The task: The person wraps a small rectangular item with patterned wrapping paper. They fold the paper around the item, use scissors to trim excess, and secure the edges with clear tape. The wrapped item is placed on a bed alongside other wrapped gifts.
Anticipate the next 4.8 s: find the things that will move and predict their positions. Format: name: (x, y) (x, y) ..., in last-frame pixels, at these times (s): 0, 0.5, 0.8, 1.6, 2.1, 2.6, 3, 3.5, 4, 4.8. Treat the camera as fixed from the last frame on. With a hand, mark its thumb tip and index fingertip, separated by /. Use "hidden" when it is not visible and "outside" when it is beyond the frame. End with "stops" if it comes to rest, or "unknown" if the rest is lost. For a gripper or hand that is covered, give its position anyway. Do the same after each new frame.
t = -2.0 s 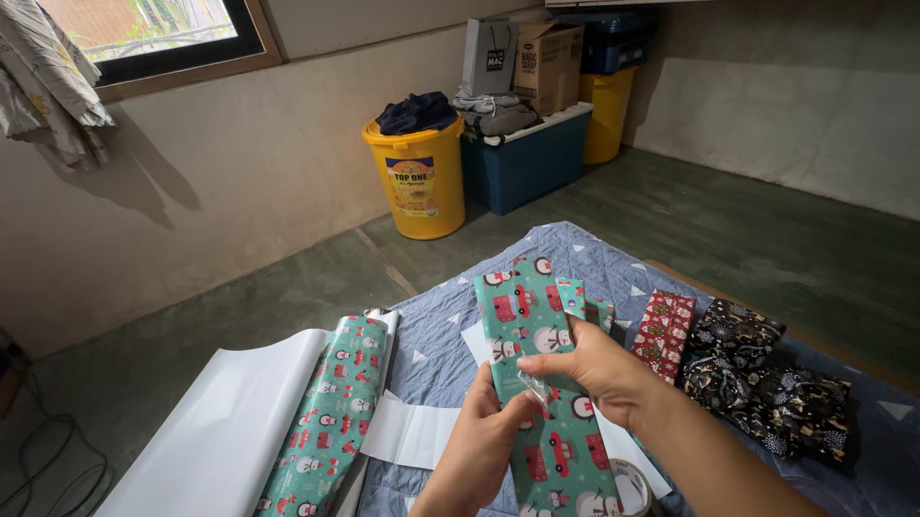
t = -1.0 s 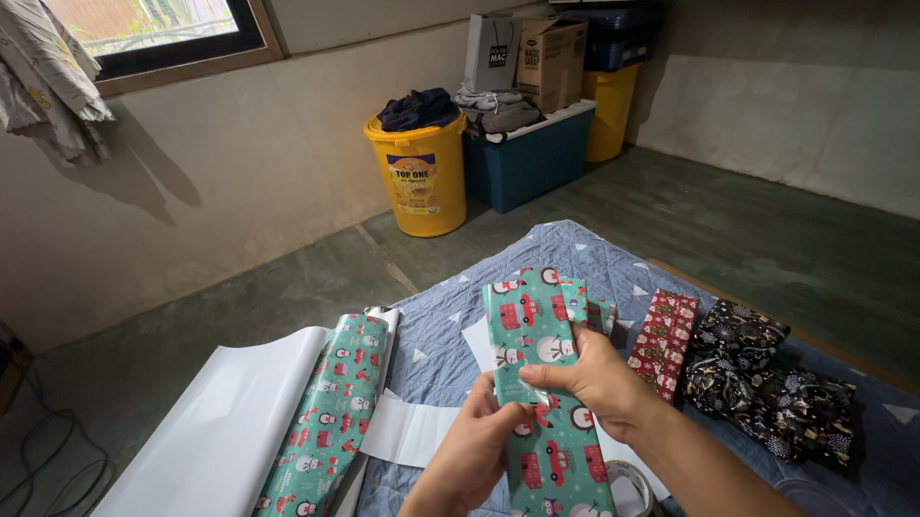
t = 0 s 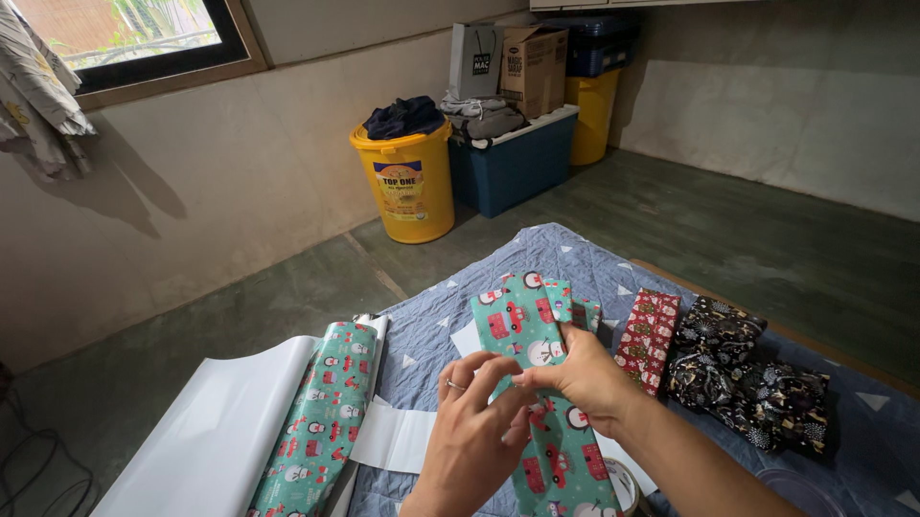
flat gift in green Christmas paper: (548, 393) (547, 396) (547, 395) (543, 391) (541, 387) (541, 383) (537, 389) (528, 399) stops
left hand: (524, 412)/(531, 390) (520, 415)/(516, 410) (519, 413)/(527, 382) (519, 427)/(536, 402) (518, 431)/(536, 401) (513, 440)/(536, 403) (487, 369)/(496, 374) (531, 410)/(528, 398) (512, 400)/(519, 386) (519, 400)/(520, 382)

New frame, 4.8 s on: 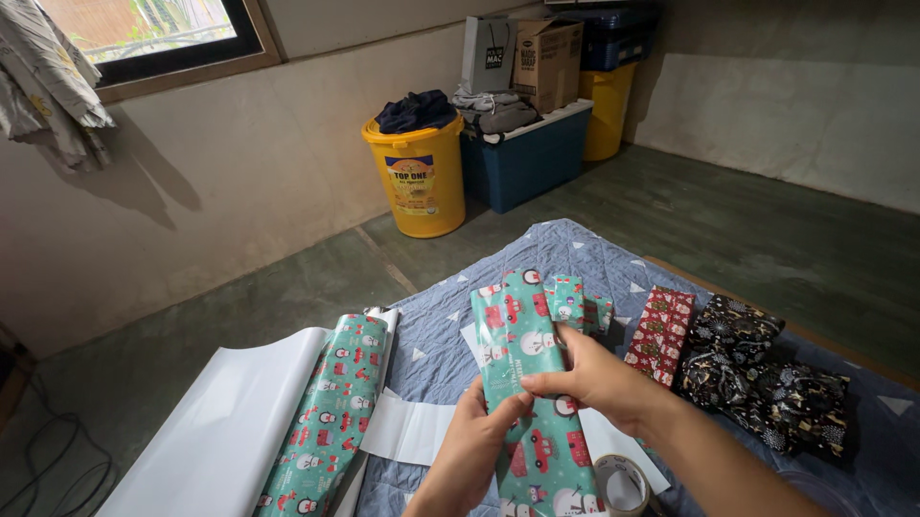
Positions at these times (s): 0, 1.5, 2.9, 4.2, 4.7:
flat gift in green Christmas paper: (533, 393) (569, 373) (491, 374) outside (503, 504)
left hand: (527, 395)/(528, 378) (530, 426)/(524, 408) (340, 383)/(388, 363) outside outside
right hand: (527, 382)/(525, 347) (610, 305)/(597, 303) (580, 369)/(569, 367) outside outside

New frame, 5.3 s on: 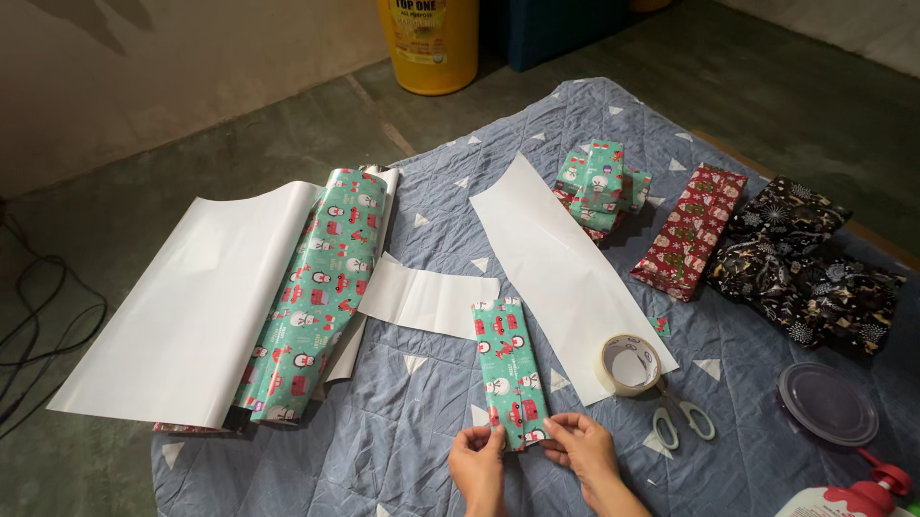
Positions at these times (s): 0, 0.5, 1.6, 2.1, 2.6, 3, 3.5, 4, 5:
flat gift in green Christmas paper: (510, 373) (518, 368) (561, 368) (566, 340) (579, 308) (582, 295) (538, 287) (487, 257) (492, 263)
left hand: (499, 424)/(490, 431) (477, 413)/(486, 412) (580, 355)/(553, 335) (556, 306)/(542, 292) (545, 244)/(479, 184) (563, 197)/(498, 167) (521, 206)/(521, 215) (468, 206)/(411, 191) (473, 232)/(443, 191)
right hand: (547, 423)/(550, 422) (561, 403)/(557, 391) (633, 273)/(596, 259) (583, 294)/(564, 277) (601, 254)/(583, 229) (619, 222)/(606, 195) (557, 233)/(559, 208) (500, 227)/(560, 175) (513, 251)/(506, 239)

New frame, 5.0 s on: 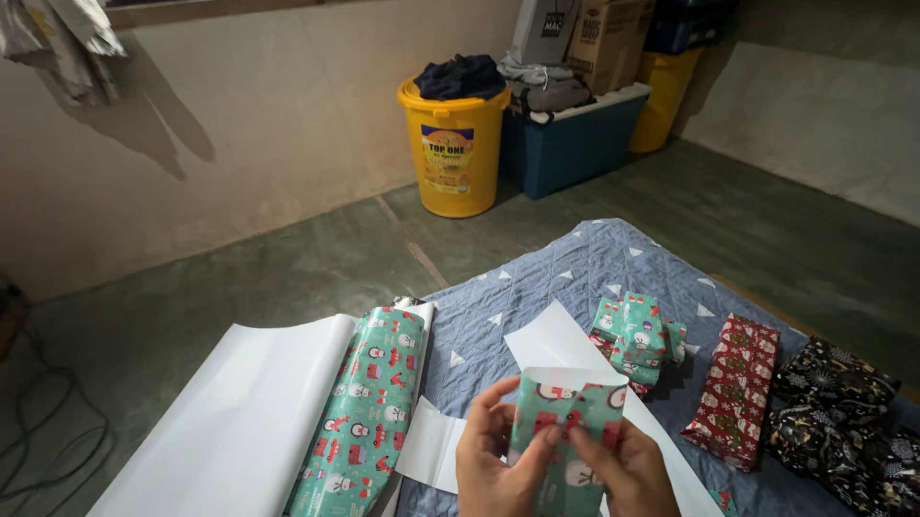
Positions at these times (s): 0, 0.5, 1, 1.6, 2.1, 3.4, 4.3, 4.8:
flat gift in green Christmas paper: (565, 451) (559, 454) (584, 474) (630, 506) (633, 513) (637, 499) (647, 516) outside
left hand: (553, 429)/(517, 379) (559, 451)/(549, 413) (584, 471)/(558, 413) (633, 509)/(621, 453) (653, 498)/(637, 461) (601, 513)/(598, 467) outside/(633, 484) outside/(642, 504)
right hand: (580, 433)/(568, 413) (570, 438)/(557, 421) (596, 440)/(581, 428) (646, 469)/(629, 446) (653, 474)/(638, 447) outside outside outside

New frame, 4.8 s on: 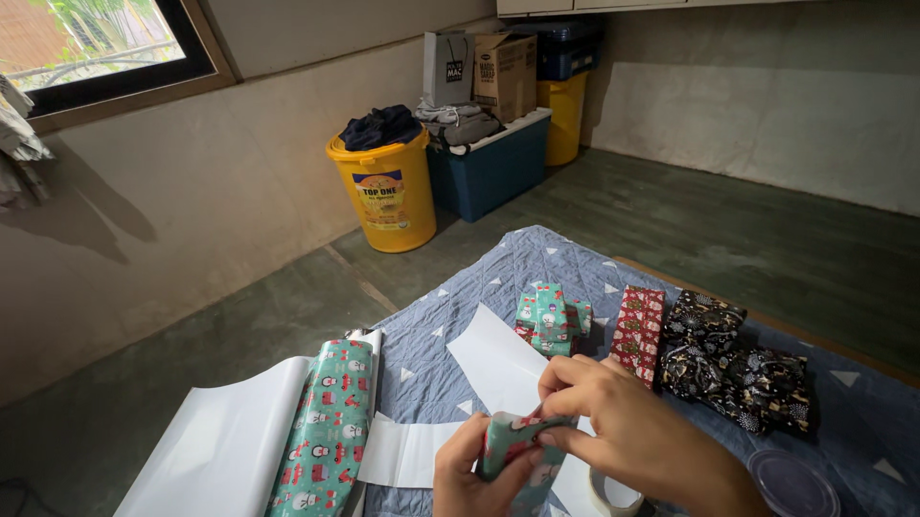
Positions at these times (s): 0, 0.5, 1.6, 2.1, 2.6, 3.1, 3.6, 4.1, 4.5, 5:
flat gift in green Christmas paper: (523, 462) (522, 442) (519, 450) (516, 451) (509, 449) (508, 419) (496, 412) (497, 401) (503, 409) (497, 413)
left hand: (536, 456)/(524, 428) (509, 415)/(504, 397) (505, 414)/(503, 398) (505, 419)/(504, 402) (501, 415)/(499, 400) (511, 431)/(495, 403) (499, 430)/(484, 398) (503, 423)/(484, 397) (510, 428)/(497, 405) (503, 426)/(480, 395)
right hand: (546, 448)/(545, 427) (530, 410)/(526, 338) (525, 405)/(511, 381) (529, 391)/(514, 388) (521, 404)/(511, 390) (521, 430)/(506, 376) (525, 437)/(514, 411) (508, 414)/(510, 340) (510, 411)/(501, 375) (501, 411)/(492, 398)

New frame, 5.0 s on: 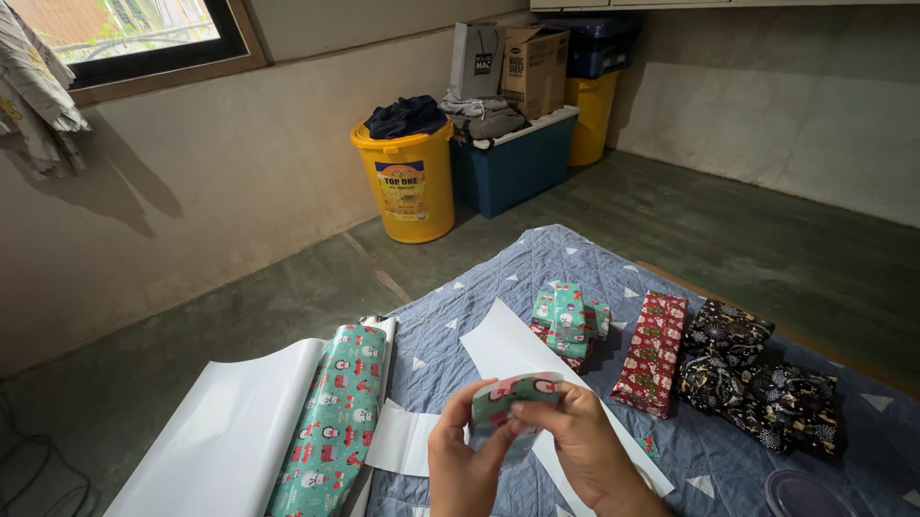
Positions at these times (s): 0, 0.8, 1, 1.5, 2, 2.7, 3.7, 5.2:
flat gift in green Christmas paper: (515, 411) (511, 426) (511, 436) (507, 439) (505, 440) (492, 445) (478, 452) (545, 459)
left hand: (521, 424)/(498, 390) (521, 435)/(504, 406) (523, 434)/(505, 407) (497, 420)/(503, 408) (496, 423)/(500, 412) (456, 416)/(461, 410) (447, 430)/(460, 428) (544, 461)/(533, 412)
right hand: (519, 409)/(510, 395) (517, 408)/(509, 396) (518, 400)/(509, 393) (508, 410)/(499, 407) (508, 420)/(501, 417) (510, 442)/(508, 394) (516, 468)/(488, 416) (545, 414)/(534, 407)

